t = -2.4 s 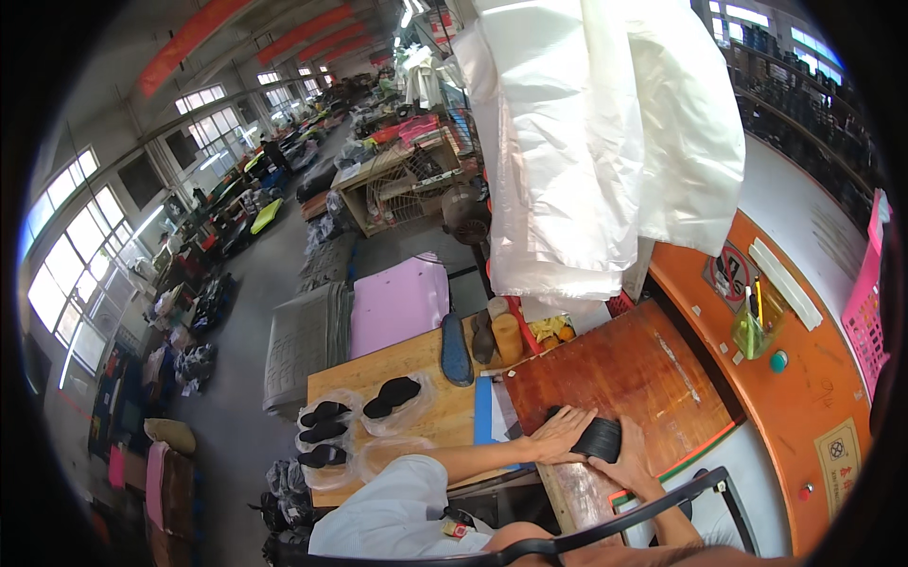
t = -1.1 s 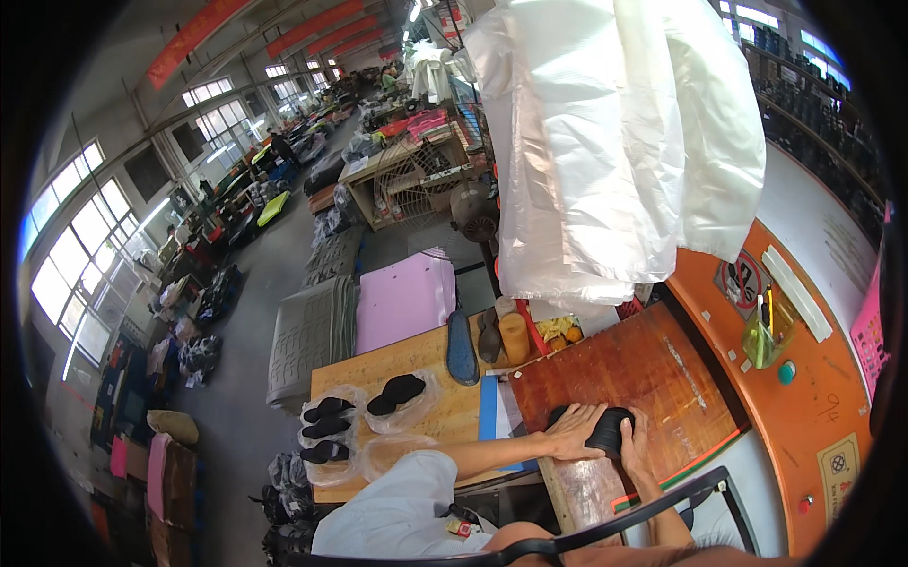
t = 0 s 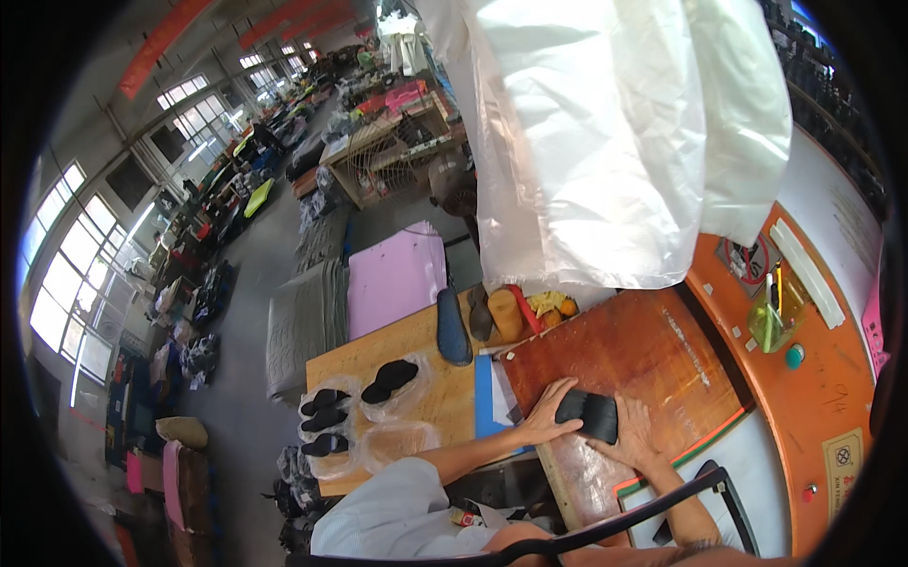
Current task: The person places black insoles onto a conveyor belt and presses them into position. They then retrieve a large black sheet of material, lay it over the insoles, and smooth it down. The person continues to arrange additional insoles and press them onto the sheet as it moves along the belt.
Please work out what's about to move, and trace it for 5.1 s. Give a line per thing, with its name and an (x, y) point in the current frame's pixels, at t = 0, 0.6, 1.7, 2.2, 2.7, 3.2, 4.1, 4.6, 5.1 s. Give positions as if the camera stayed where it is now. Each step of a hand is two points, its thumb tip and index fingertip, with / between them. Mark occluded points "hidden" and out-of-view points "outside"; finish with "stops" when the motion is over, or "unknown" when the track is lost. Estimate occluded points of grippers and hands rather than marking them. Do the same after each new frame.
stack of black insoles: (589, 415) (597, 409) (383, 438) (392, 446) (394, 445) (394, 416) (422, 458) hidden hidden
clear plastic bag: (397, 444) (397, 444) (397, 444) (397, 444) (395, 451) (394, 423) (425, 457) hidden hidden
single black insole: hidden (688, 502) (688, 502) (688, 502) (688, 502) (688, 502) (671, 478) (617, 444) (644, 444)
left hand: (579, 427)/(574, 380) (572, 432)/(583, 387) (384, 448)/(386, 445) (396, 460)/(394, 451) (387, 455)/(385, 455) (383, 424)/(382, 420) (635, 460)/(636, 444) (624, 439)/(626, 425) (635, 453)/(644, 436)
right hand: (592, 443)/(618, 393) (604, 444)/(630, 399) (406, 440)/(419, 438) (418, 448)/(437, 442) (423, 449)/(446, 445) (422, 415)/(432, 418) (630, 498)/(661, 494) (579, 565)/(589, 561) outside

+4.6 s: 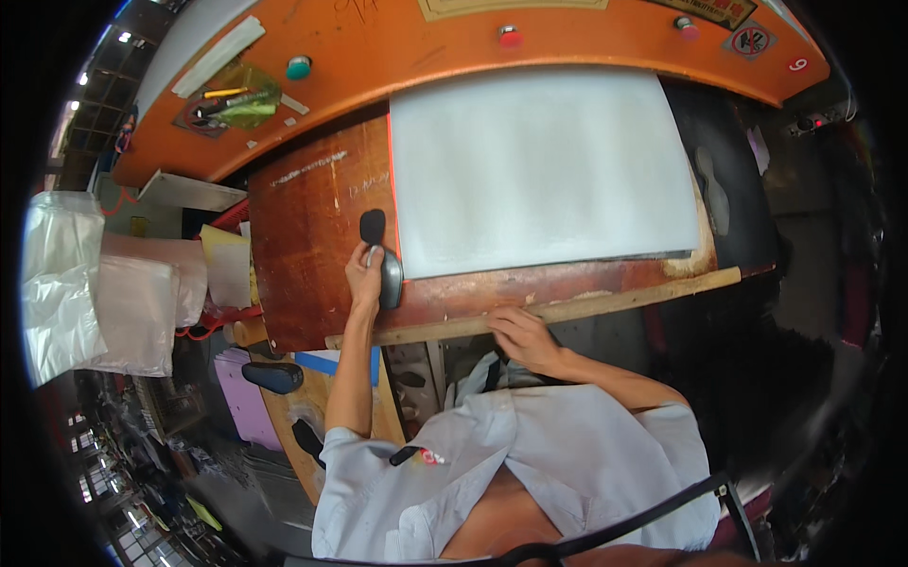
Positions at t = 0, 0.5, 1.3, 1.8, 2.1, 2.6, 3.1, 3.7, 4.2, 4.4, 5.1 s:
single black insole: (382, 259) (377, 238) hidden hidden hidden hidden hidden hidden hidden hidden hidden
large glossy black sheet: hidden (749, 411) (749, 411) (746, 411) (748, 412) (762, 408) (762, 415) (764, 415) (826, 345) (856, 319) (685, 289)
left hand: (379, 251)/(371, 244) (383, 249)/(371, 234) (703, 397)/(703, 391) (717, 401)/(716, 397) (723, 413)/(723, 409) (765, 462)/(760, 448) (770, 438)/(767, 433) (772, 427)/(777, 410) (852, 419)/(851, 405) unknown
right hand: (496, 331)/(491, 322) (567, 382)/(567, 392) (720, 497)/(713, 506) (711, 509)/(702, 516) (719, 510)/(711, 515) (767, 468)/(763, 468) (772, 470)/(773, 471) (742, 481)/(730, 485) (828, 425)/(827, 420) (854, 447)/(846, 449) (798, 356)/(790, 358)

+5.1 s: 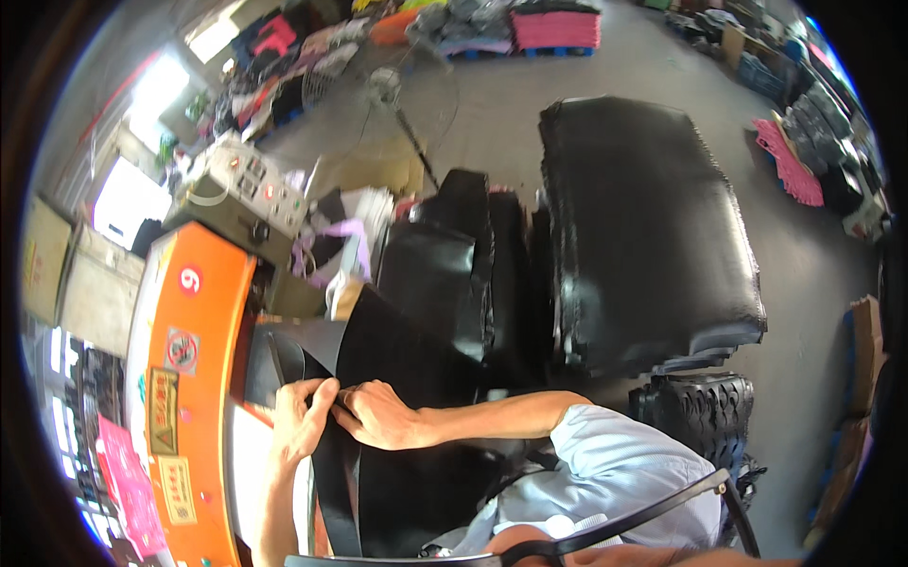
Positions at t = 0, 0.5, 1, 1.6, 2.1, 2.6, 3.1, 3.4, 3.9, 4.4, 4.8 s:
large glossy black sheet: (394, 418) (405, 453) (416, 483) (379, 527) (346, 545) (301, 555) (244, 511) (299, 491) (310, 494) (320, 500) (295, 492)
left hand: (336, 388)/(332, 393) (376, 480)/(370, 496) (415, 536)/(408, 547) (377, 564)/(370, 557) outside/(309, 565) outside (161, 496)/(144, 485) outside outside outside outside
right hand: (338, 414)/(351, 414) (390, 415)/(378, 371) (371, 484)/(365, 481) (358, 534)/(357, 524) (309, 545)/(303, 538) (250, 541)/(243, 535) (329, 484)/(327, 469) (368, 456)/(380, 449) (331, 438)/(337, 424) (319, 430)/(335, 429) (286, 436)/(281, 422)

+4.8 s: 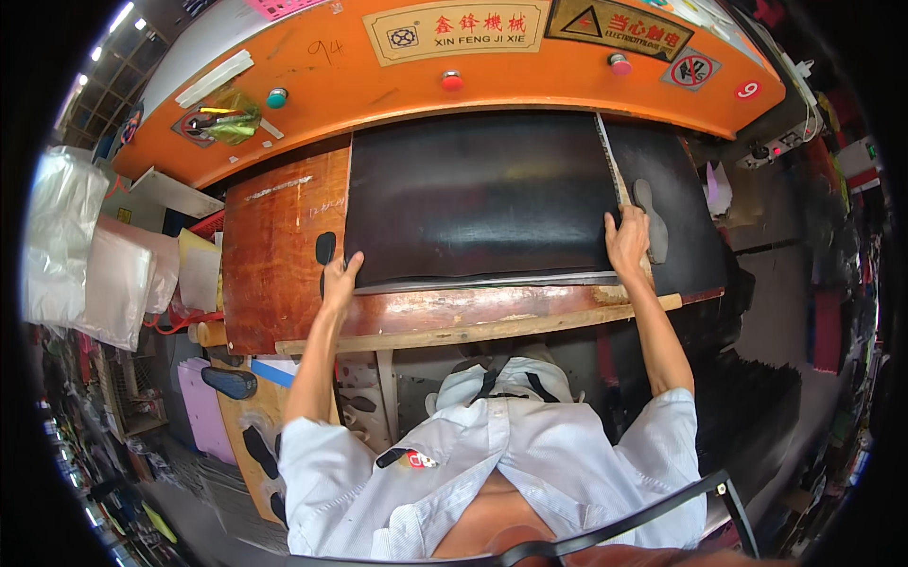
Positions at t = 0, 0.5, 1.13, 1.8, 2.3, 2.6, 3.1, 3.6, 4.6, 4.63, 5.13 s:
large glossy black sheet: (480, 201) (476, 198) (482, 197) (492, 188) (508, 194) (480, 180) stops
grey sole-shaped cutting die: (651, 221) (651, 221) (651, 221) (651, 221) (651, 221) (649, 211) (430, 189) (387, 205) (365, 161) stops
reddish wooden sliding press table with white cutting pad: (471, 227) (471, 227) (471, 227) (471, 227) (471, 227) (471, 227) (471, 227) (471, 227) (454, 202) (454, 197) (462, 171)
left hand: (359, 252)/(366, 258) (429, 267)/(433, 280) (459, 268)/(466, 279) (367, 246)/(357, 230) (372, 259)/(355, 237) (358, 287)/(355, 266) (373, 286)/(367, 265) (370, 284)/(368, 276) (373, 256)/(372, 251) (372, 251)/(371, 246) (366, 188)/(367, 189)
right hand: (607, 213)/(622, 204) (492, 270)/(490, 249) (492, 274)/(487, 260) (540, 231)/(546, 221) (636, 242)/(654, 218) (642, 233)/(651, 215) (433, 230)/(447, 198) (399, 250)/(404, 213) (383, 182)/(394, 160) (403, 170)/(413, 154) (607, 82)/(606, 89)

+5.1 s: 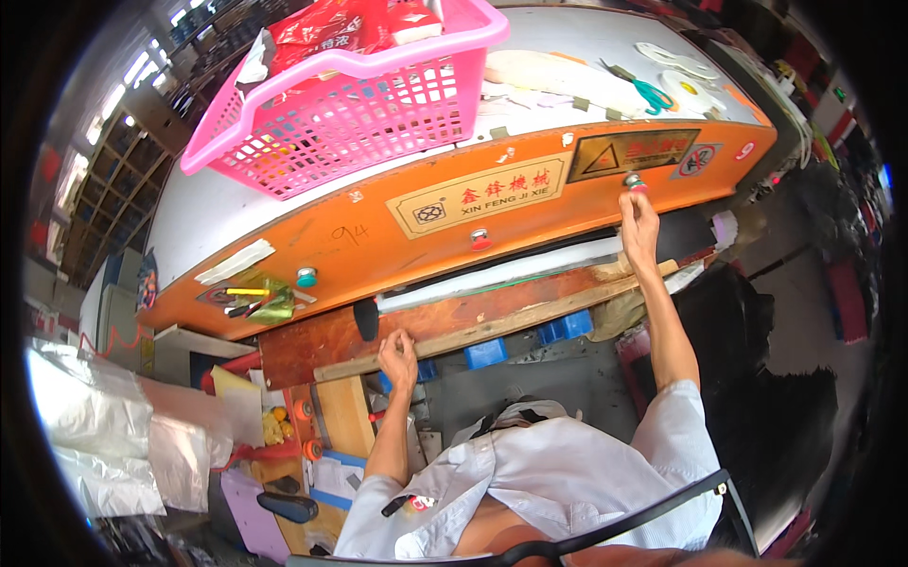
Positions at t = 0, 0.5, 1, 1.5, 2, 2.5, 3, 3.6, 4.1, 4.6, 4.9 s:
grey sole-shaped cutting die: (403, 318) (403, 318) (403, 318) (410, 360) (449, 352) (447, 330) (450, 309) (456, 337) (451, 336) (445, 329) (445, 324)
single black insole: hidden hidden hidden hidden (455, 354) (439, 323) (442, 308) (445, 342) (420, 342) (418, 329) (418, 330)
reddish wooden sliding press table with white cutting pad: (490, 298) (484, 295) (477, 334) (472, 362) (472, 362) (485, 342) (487, 331) (491, 337) stops
left hand: (403, 335)/(403, 333) (404, 331)/(404, 331) (398, 358)/(392, 340) (409, 388)/(402, 366) (432, 406)/(412, 380) (427, 425)/(426, 420) (429, 404)/(429, 404) (433, 349)/(427, 331) (406, 349)/(401, 334) (430, 351)/(430, 325) (422, 332)/(414, 308)
right hand: (620, 200)/(619, 205) (510, 309)/(512, 307) (482, 347)/(493, 332) (415, 393)/(429, 356) (465, 386)/(477, 352) (452, 349)/(467, 318) (459, 316)/(467, 300) (469, 345)/(475, 327) (465, 349)/(472, 328) (460, 345)/(470, 323) (458, 343)/(469, 318)

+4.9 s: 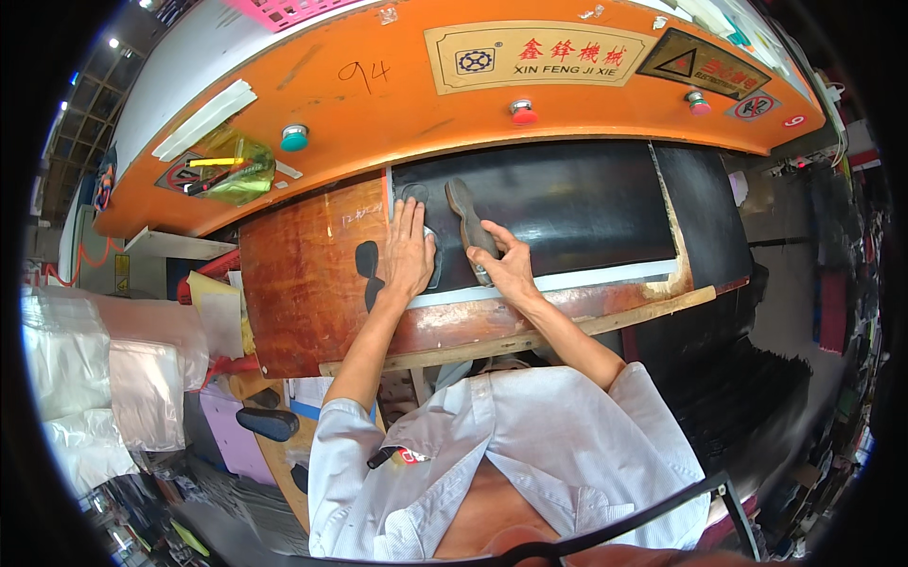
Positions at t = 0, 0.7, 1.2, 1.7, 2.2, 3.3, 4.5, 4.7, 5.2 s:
grey sole-shaped cutting die: (471, 230) (447, 197) (460, 235) (460, 235) (460, 235) (509, 275) hidden hidden (473, 169)
reddish wooden sliding press table with white cutting pad: (501, 245) (501, 245) (494, 245) (502, 222) (499, 225) (496, 289) (513, 209) (520, 206) (515, 222)
left hand: (427, 236)/(420, 207) (420, 248)/(417, 228) (412, 301)/(413, 293) (400, 256)/(399, 249) (408, 254)/(405, 251) (448, 317)/(443, 289) (432, 236)/(429, 233) (430, 233)/(427, 231) (440, 242)/(437, 242)
right hand: (470, 252)/(483, 225) (452, 244)/(472, 209) (666, 167)/(663, 174) (596, 218)/(596, 218) (547, 242)/(548, 240) (512, 310)/(525, 277) (640, 181)/(639, 184) (583, 224)/(583, 216) (570, 240)/(571, 232)

